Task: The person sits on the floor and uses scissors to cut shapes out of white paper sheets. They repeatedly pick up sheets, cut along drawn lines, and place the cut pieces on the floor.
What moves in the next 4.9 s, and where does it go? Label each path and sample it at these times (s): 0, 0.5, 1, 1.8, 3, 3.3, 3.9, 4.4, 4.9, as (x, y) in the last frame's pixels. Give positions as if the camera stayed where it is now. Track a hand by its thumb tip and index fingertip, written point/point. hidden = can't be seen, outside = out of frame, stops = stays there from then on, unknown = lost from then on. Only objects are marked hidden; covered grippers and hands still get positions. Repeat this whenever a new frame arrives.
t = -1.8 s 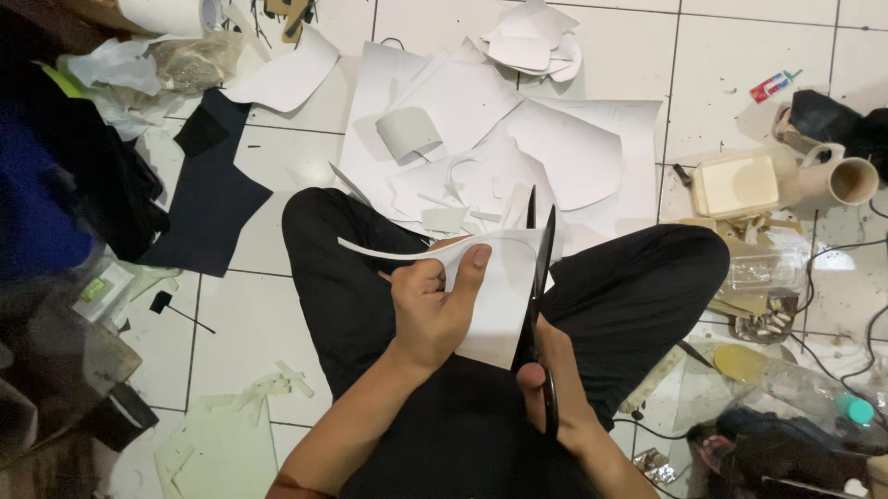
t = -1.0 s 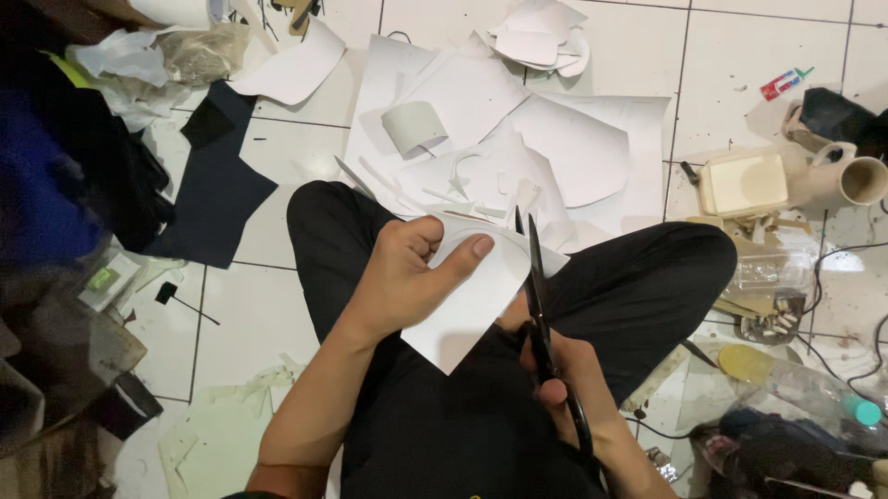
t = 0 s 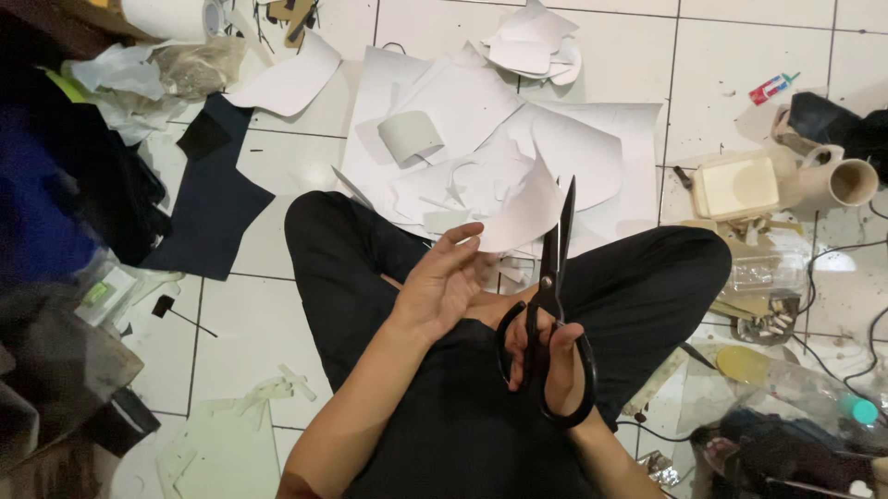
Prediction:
black scissors: (548, 284) (539, 283) (534, 283) (518, 296) (528, 330) (532, 319) (537, 314) (528, 310) (522, 327)
small rounded white paper cutout: (524, 215) (504, 213) (484, 222) (439, 257) (443, 248) (455, 255) (461, 252) (452, 242) (448, 227)
left hand: (475, 242)/(477, 229) (473, 246)/(471, 210) (511, 272)/(507, 226) (505, 262)/(486, 227) (496, 279)/(488, 232) (505, 291)/(502, 245) (505, 297)/(511, 251) (503, 262)/(492, 225) (498, 260)/(484, 202)
right hand: (576, 334)/(520, 349) (555, 331)/(510, 342) (540, 325)/(494, 343) (516, 357)/(482, 330) (521, 392)/(510, 380) (543, 395)/(511, 367) (554, 397)/(510, 355) (535, 382)/(511, 365) (532, 394)/(521, 387)

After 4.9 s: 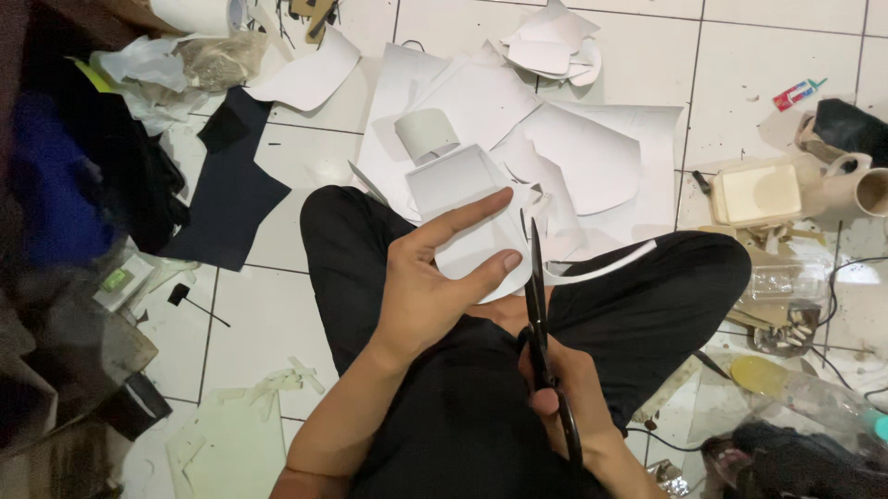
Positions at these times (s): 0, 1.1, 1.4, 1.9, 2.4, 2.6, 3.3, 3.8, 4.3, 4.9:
black scissors: (537, 326) (541, 332) (541, 338) (547, 332) (553, 325) (552, 332) (534, 333) (534, 335) (598, 253) (626, 275)
small rounded white paper cutout: (468, 222) (489, 249) (494, 264) (503, 283) (490, 296) (451, 292) (447, 314) (450, 306) (512, 279) (557, 41)
left hand: (516, 256)/(504, 198) (527, 289)/(524, 213) (525, 282)/(505, 189) (532, 300)/(522, 210) (510, 265)/(519, 218) (488, 261)/(497, 227) (497, 281)/(441, 262) (498, 278)/(493, 296) (507, 283)/(507, 258) (553, 70)/(540, 87)
right hand: (546, 392)/(533, 386) (541, 393)/(526, 382) (557, 414)/(535, 388) (551, 400)/(539, 386) (556, 396)/(542, 387) (565, 400)/(528, 357) (560, 402)/(535, 378) (531, 385)/(557, 391) (541, 282)/(554, 270) (588, 272)/(576, 284)

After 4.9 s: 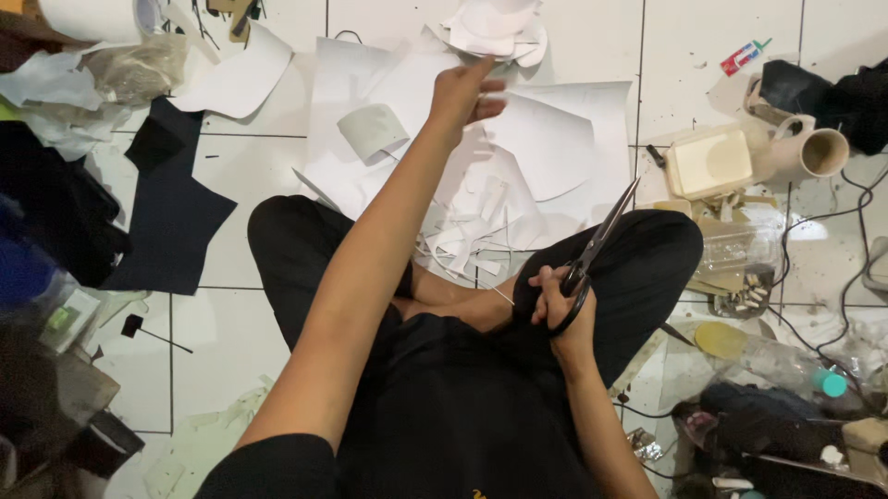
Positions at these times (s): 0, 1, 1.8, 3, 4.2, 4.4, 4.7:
black scissors: (583, 263) (551, 262) (528, 250) (548, 248) (617, 187) (607, 201) (597, 216)
large white sheet with pencil outlines: (413, 94) (413, 94) (398, 120) (439, 59) (458, 203) (454, 219) (419, 244)
left hand: (492, 55)/(484, 72) (472, 277)/(464, 257) (334, 158)/(307, 155) (348, 62)/(398, 68) (327, 179)/(353, 149) (327, 175)/(362, 151) (396, 273)/(404, 227)
right hand: (545, 264)/(535, 277) (526, 261)/(526, 275) (501, 266)/(515, 273) (522, 248)/(528, 262) (623, 241)/(563, 184) (510, 249)/(542, 205) (504, 265)/(527, 246)

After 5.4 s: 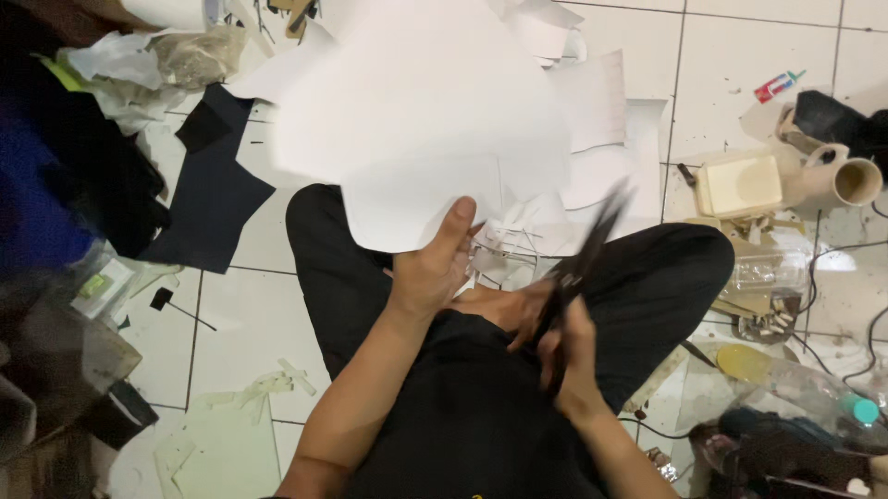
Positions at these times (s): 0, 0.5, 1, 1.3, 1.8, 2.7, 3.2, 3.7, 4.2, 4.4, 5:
black scissors: (569, 281) (534, 288) (538, 289) (538, 294) (549, 289) (541, 295) (526, 320) (526, 320) (519, 324) stops
large white sheet with pencil outlines: (416, 118) (439, 133) (457, 123) (461, 116) (478, 131) (550, 139) (588, 154) (579, 161) (567, 173) (580, 184) (568, 186)
left hand: (463, 209)/(463, 177) (507, 235)/(496, 256) (512, 241)/(514, 226) (513, 241)/(502, 259) (527, 257)/(495, 304) (497, 243)/(467, 171) (494, 260)/(492, 172) (497, 256)/(495, 171) (471, 245)/(502, 137) (472, 261)/(509, 156) (471, 265)/(508, 160)
right hand: (535, 336)/(526, 306) (537, 351)/(494, 305) (548, 361)/(522, 346) (537, 356)/(525, 352) (556, 362)/(518, 332) (565, 364)/(514, 354) (544, 389)/(510, 369) (533, 377)/(519, 368) (526, 383)/(524, 375) (535, 385)/(512, 369) (530, 384)/(518, 377)

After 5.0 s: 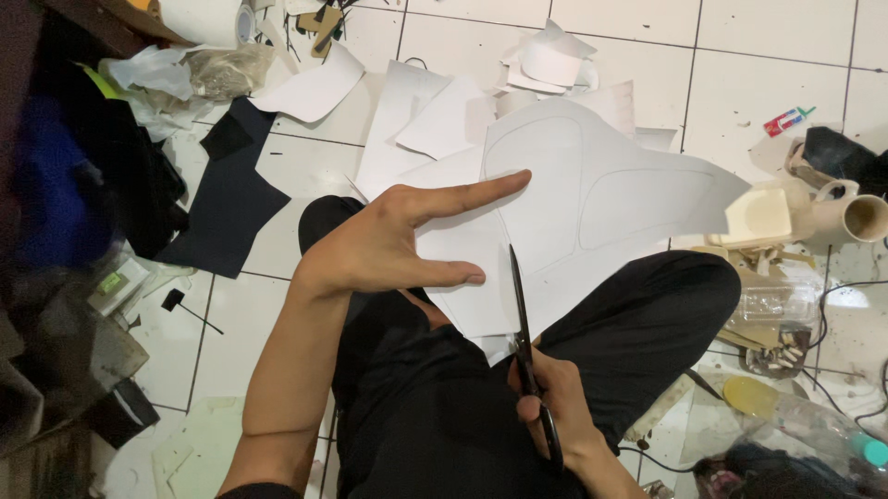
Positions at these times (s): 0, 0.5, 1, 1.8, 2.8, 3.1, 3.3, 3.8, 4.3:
black scissors: (524, 344) (522, 346) (529, 342) (524, 338) (547, 318) (545, 320) (543, 325) (526, 322) (536, 317)
large white sheet with pencil outlines: (576, 208) (537, 197) (573, 218) (571, 223) (466, 183) stops
small tapered white paper cutout: hidden hidden hidden hidden (490, 312) (475, 310) (462, 296) (450, 261) (448, 283)
left hand: (479, 280)/(519, 181) (476, 249)/(506, 175) (498, 284)/(534, 198) (495, 287)/(540, 201) (528, 257)/(479, 290) (524, 265)/(509, 292) (521, 266)/(526, 268) (498, 248)/(497, 230) (504, 278)/(505, 294)
right hand: (532, 402)/(521, 395) (559, 408)/(514, 394) (529, 390)/(507, 376) (538, 398)/(525, 395) (563, 391)/(530, 375) (564, 401)/(516, 370) (565, 402)/(545, 387) (527, 389)/(501, 376) (545, 405)/(514, 368)

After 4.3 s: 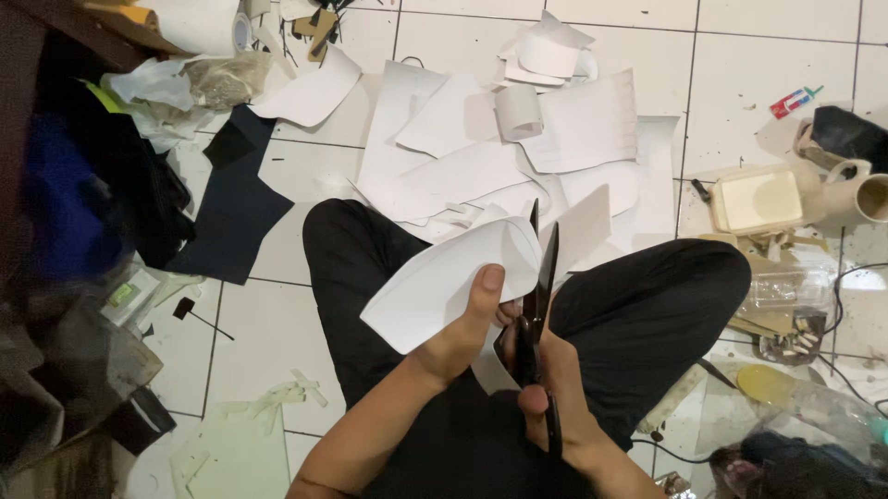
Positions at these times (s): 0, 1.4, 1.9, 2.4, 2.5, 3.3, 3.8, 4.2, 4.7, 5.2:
black scissors: (536, 312) (539, 326) (542, 317) (541, 300) (541, 302) (543, 317) (549, 331) (547, 323) (556, 310) (554, 296)
small tapered white paper cutout: (447, 281) (448, 263) (457, 236) (465, 229) (467, 229) (478, 213) (500, 242) (500, 237) (520, 249) (491, 229)
left hand: (502, 274)/(504, 290) (494, 278)/(499, 239) (482, 260)/(477, 230) (520, 256)/(499, 217) (522, 257)/(499, 216) (519, 269)/(507, 191) (528, 289)/(517, 212) (526, 284)/(515, 203) (543, 292)/(540, 219) (501, 220)/(490, 202)
right hand: (546, 400)/(517, 364) (564, 409)/(535, 387) (561, 396)/(535, 385) (548, 377)/(495, 327) (550, 379)/(500, 332) (557, 396)/(544, 382) (566, 416)/(533, 380) (548, 394)/(538, 381) (554, 355)/(535, 355) (547, 299)/(540, 325)

